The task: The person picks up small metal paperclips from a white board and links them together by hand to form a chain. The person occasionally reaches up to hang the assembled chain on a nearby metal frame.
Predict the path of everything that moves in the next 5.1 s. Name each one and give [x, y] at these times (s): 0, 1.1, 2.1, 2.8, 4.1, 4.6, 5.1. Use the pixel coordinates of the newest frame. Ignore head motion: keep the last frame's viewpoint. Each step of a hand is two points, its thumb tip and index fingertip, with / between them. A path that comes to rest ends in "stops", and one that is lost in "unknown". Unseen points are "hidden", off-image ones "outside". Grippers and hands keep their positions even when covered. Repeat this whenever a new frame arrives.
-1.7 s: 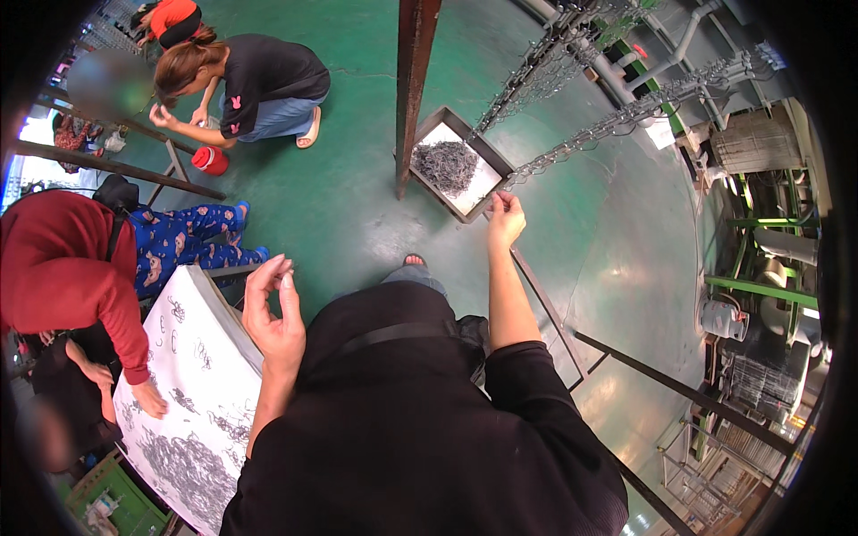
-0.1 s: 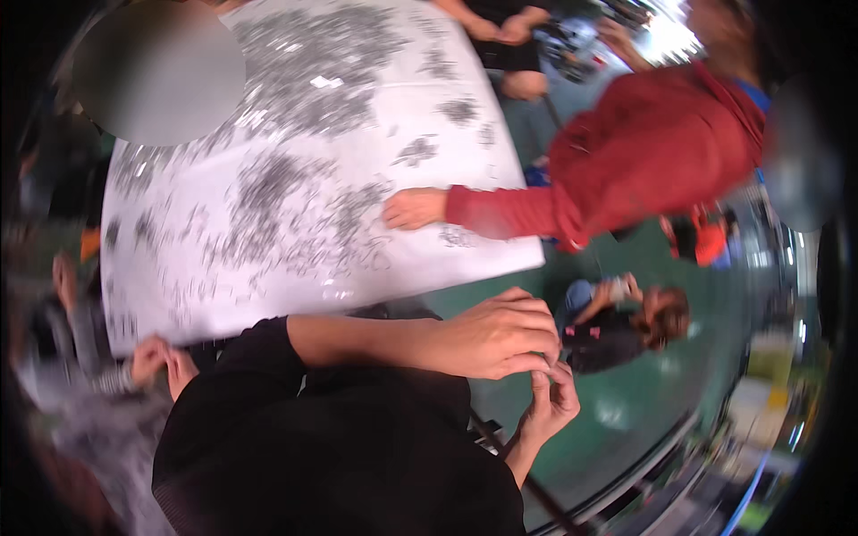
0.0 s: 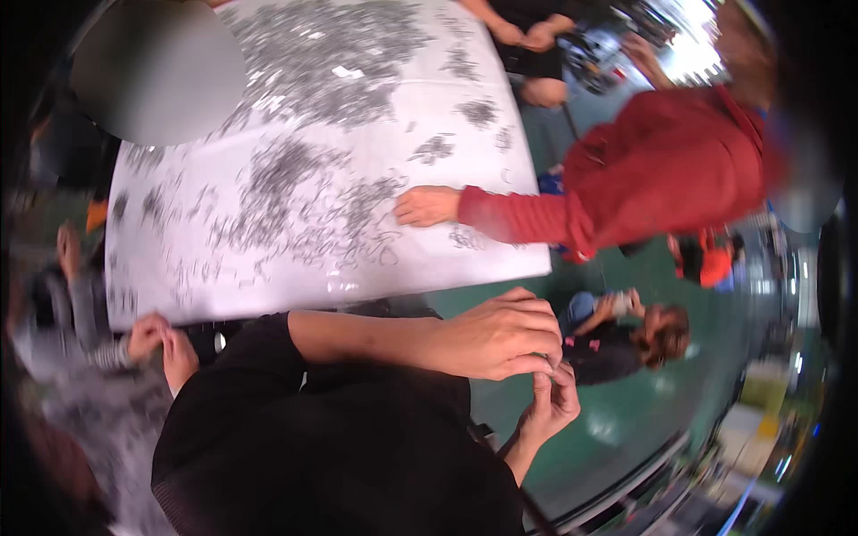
linked metal clip chain: [556, 367] [396, 265] [288, 255] [232, 237] [355, 175] [393, 134] [344, 208]
small silver clip: hidden [362, 117] [281, 239] hidden hidden hidden hidden
small silver clip: hidden hidden hidden hidden hidden [355, 120] [319, 139]
left hand: [545, 372]/[546, 363] [362, 119]/[360, 118] [277, 251]/[274, 237] [230, 248]/[221, 235] [326, 164]/[321, 145] [354, 125]/[352, 121] [316, 148]/[314, 144]
right hand: [531, 368]/[539, 366] [405, 278]/[414, 267] [298, 261]/[301, 257] [317, 205]/[319, 203] [374, 177]/[398, 165] [412, 146]/[436, 134] [353, 214]/[373, 201]

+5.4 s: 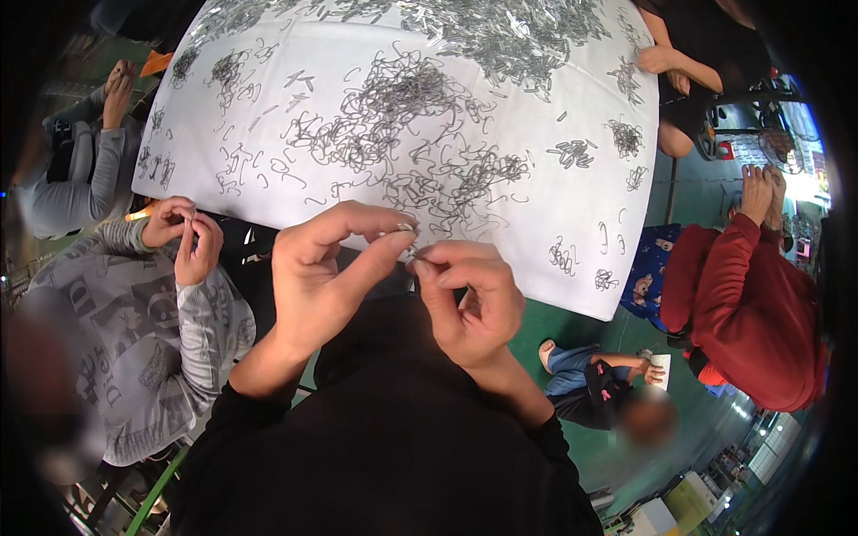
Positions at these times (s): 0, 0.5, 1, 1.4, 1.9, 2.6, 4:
linked metal clip chain: [409, 253] [338, 263] [279, 233] [293, 227] [356, 207] [516, 187] [427, 117]
small silver clip: [406, 228] [323, 261] [276, 238] [291, 228] hidden hidden hidden
curved wire hook: hidden hidden hidden [381, 135] [422, 132] [533, 175] [431, 129]
left hand: [403, 238]/[406, 220] [325, 270]/[314, 253] [284, 246]/[269, 228] [296, 238]/[282, 223] [346, 220]/[345, 205] [481, 196]/[498, 166] [405, 111]/[404, 92]
right hand: [416, 263]/[441, 269] [361, 264]/[373, 265] [392, 133]/[401, 133] [374, 134]/[397, 136] [420, 130]/[420, 136] [522, 196]/[534, 190] [414, 145]/[435, 141]

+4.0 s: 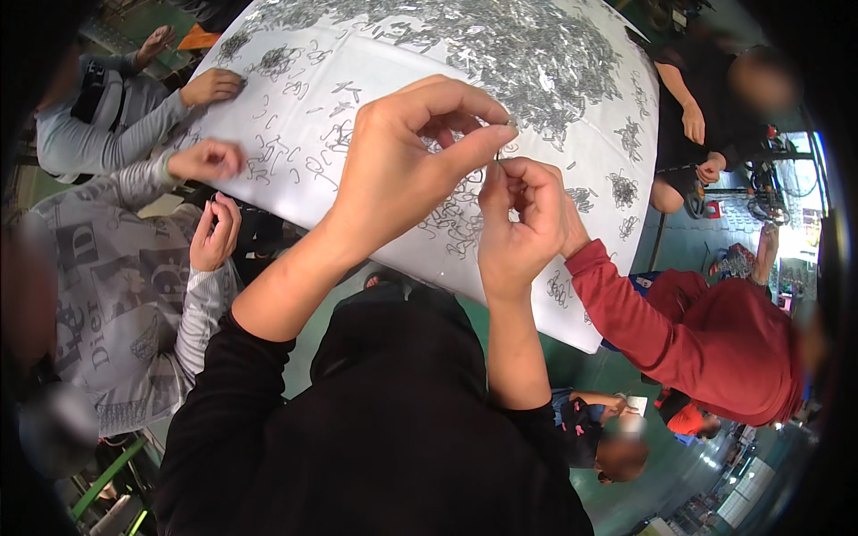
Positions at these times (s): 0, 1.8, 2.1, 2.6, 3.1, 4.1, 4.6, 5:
linked metal clip chain: [501, 145] [504, 184] [598, 203] [657, 196] [699, 292] [490, 378] [476, 348] [455, 326]
curved wire hook: [497, 155] [552, 194] [627, 189] [663, 194] hidden hidden hidden hidden
small silver clip: hidden hidden hidden hidden [531, 127] [510, 356] [475, 350] hidden
left hand: [492, 136]/[494, 122] [486, 194]/[494, 172] [569, 206]/[594, 187] [642, 191]/[664, 156] [530, 132]/[529, 126] [501, 362]/[503, 351] [462, 352]/[468, 344] [445, 334]/[450, 324]
right hand: [481, 165]/[500, 165] [536, 216]/[534, 215] [616, 201]/[608, 203] [672, 192]/[669, 190] [757, 338]/[758, 339] [486, 388]/[497, 390] [462, 350]/[470, 350] [460, 227]/[462, 218]

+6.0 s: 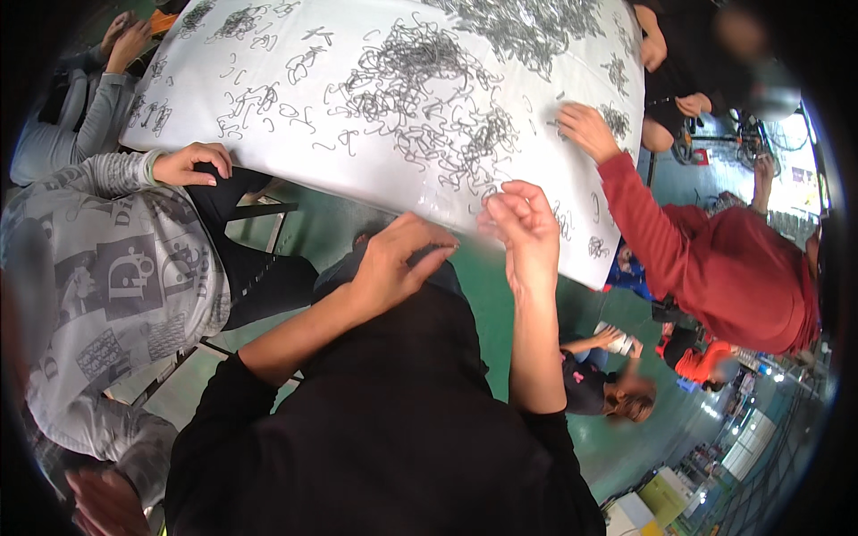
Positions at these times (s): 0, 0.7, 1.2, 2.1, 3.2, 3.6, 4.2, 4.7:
linked metal clip chain: [456, 244] [476, 250] [481, 229] [474, 230] [439, 226] [436, 221] [441, 218] [454, 226]
curved wire hook: [487, 201] [478, 258] hidden hidden hidden hidden hidden hidden
curved wire hook: hidden hidden hidden hidden hidden [399, 97] [462, 199] [457, 227]
left hand: [444, 253]/[450, 239] [462, 251]/[476, 237] [495, 156]/[502, 146] [474, 195]/[478, 187] [431, 233]/[434, 223] [428, 233]/[429, 220] [427, 225]/[436, 210] [441, 234]/[455, 208]
right hand: [492, 201]/[499, 188] [490, 253]/[507, 253] [490, 251]/[506, 257] [477, 241]/[489, 244] [412, 111]/[411, 107] [410, 101]/[408, 101] [468, 196]/[485, 171] [468, 235]/[487, 226]

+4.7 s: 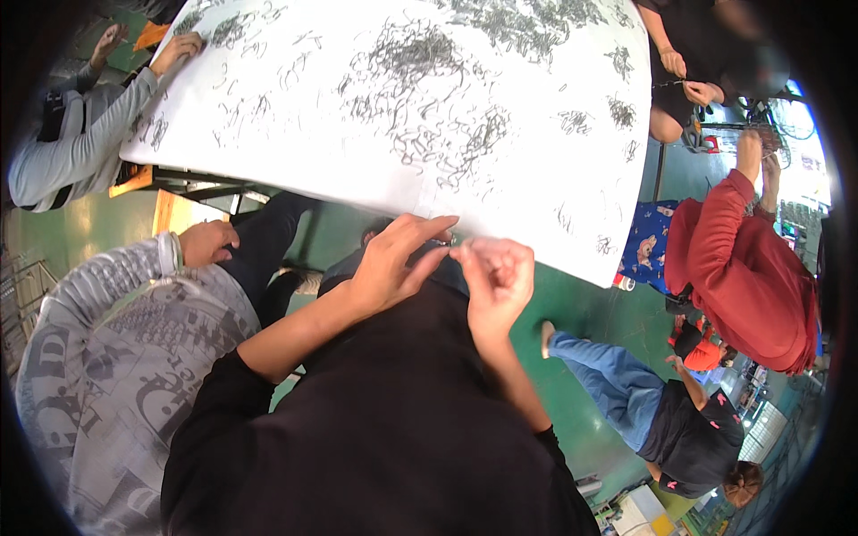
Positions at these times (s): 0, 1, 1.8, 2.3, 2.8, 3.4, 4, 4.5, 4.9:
linked metal clip chain: [450, 243] [461, 244] [446, 257] [433, 245] [436, 241] [428, 253] [430, 246] [440, 248] [449, 244]
curved wire hook: hidden hidden hidden hidden [389, 91] [475, 113] [499, 139] [506, 178] [462, 241]
left hand: [438, 249]/[451, 224] [483, 66]/[477, 60] [435, 261]/[437, 251] [429, 255]/[428, 244] [429, 252]/[424, 240] [420, 258]/[421, 248] [420, 252]/[419, 243] [432, 255]/[431, 246] [435, 250]/[438, 238]
right hand: [466, 251]/[485, 242] [459, 268]/[477, 265] [443, 268]/[455, 265] [394, 109]/[395, 106] [397, 97]/[397, 94] [474, 111]/[476, 110] [499, 136]/[509, 128] [515, 170]/[525, 164] [469, 241]/[486, 239]

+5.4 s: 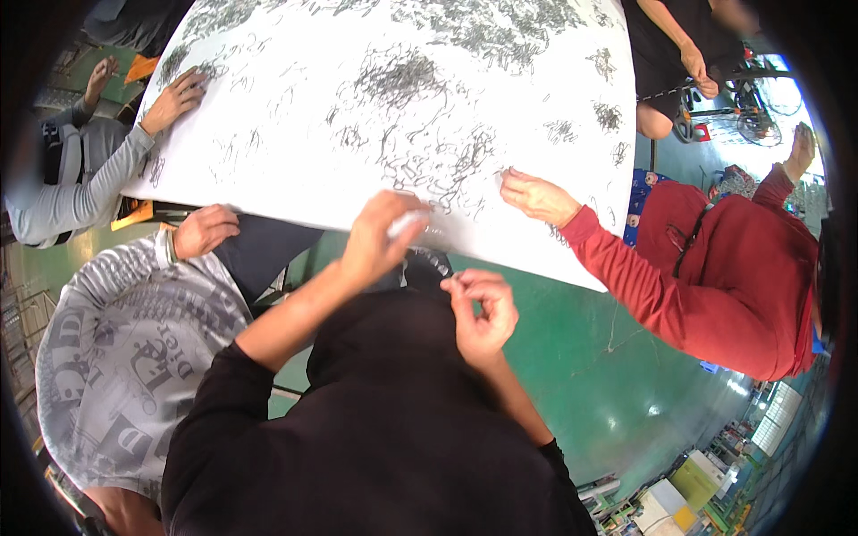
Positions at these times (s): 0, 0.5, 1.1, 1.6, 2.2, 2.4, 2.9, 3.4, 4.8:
linked metal clip chain: [436, 265] [449, 267] [436, 274] [426, 298] [422, 291] [421, 286] [431, 280] [427, 276] [459, 274]
small silver clip: hidden [477, 68] [454, 125] [423, 283] hidden hidden hidden hidden hidden
curved wire hook: hidden hidden hidden hidden hidden hidden [388, 122] [442, 169] hidden
left hand: [422, 223]/[424, 208] [474, 75]/[474, 68] [449, 137]/[451, 122] [417, 290]/[416, 281] [411, 295]/[411, 287] [412, 292]/[412, 283] [428, 291]/[425, 280] [419, 283]/[419, 272] [467, 73]/[463, 68]
right hand: [453, 283]/[466, 290] [449, 300]/[464, 303] [435, 298]/[451, 303] [427, 298]/[437, 307] [423, 291]/[434, 291] [423, 187]/[427, 181] [404, 124]/[397, 122] [446, 166]/[447, 166] [462, 309]/[469, 303]

